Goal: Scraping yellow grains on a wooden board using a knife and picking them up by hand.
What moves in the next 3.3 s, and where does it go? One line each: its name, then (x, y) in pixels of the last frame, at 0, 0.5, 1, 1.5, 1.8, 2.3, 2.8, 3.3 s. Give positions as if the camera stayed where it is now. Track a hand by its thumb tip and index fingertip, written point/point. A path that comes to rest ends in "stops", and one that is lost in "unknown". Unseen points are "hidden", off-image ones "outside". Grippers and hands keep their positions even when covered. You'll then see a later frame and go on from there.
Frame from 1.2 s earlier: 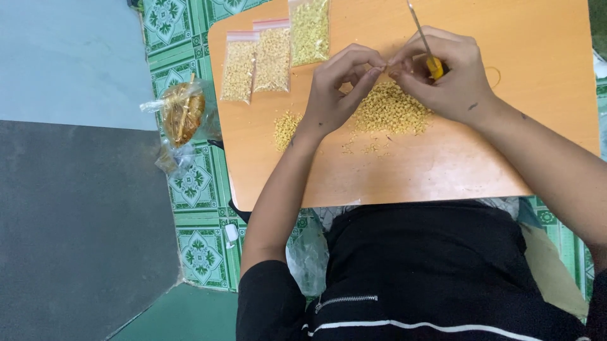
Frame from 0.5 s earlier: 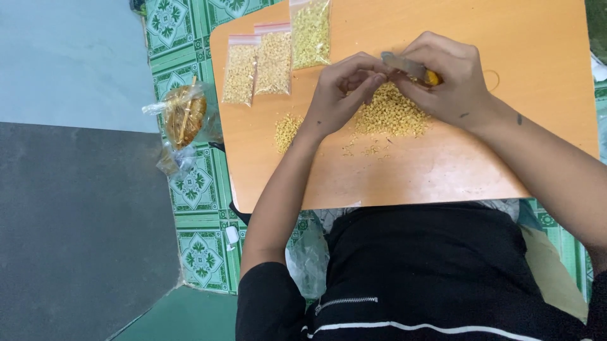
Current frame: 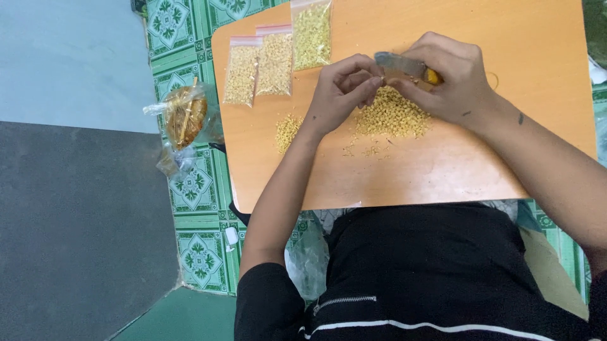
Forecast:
knife with yellow handle: (411, 67) (380, 98) (379, 93) (389, 82) (388, 75) (385, 72) (390, 62) (419, 38)
left hand: (380, 82)/(379, 78) (389, 87)/(390, 84) (381, 82)/(388, 77) (380, 90)/(383, 74) (379, 91)/(385, 68) (386, 77)/(382, 65) (365, 72)/(360, 60) (309, 103)/(305, 100)
right hand: (390, 81)/(397, 65) (384, 103)/(407, 90) (387, 101)/(405, 86) (399, 86)/(408, 75) (396, 79)/(407, 69) (394, 74)/(413, 69) (403, 66)/(416, 59) (424, 47)/(445, 44)

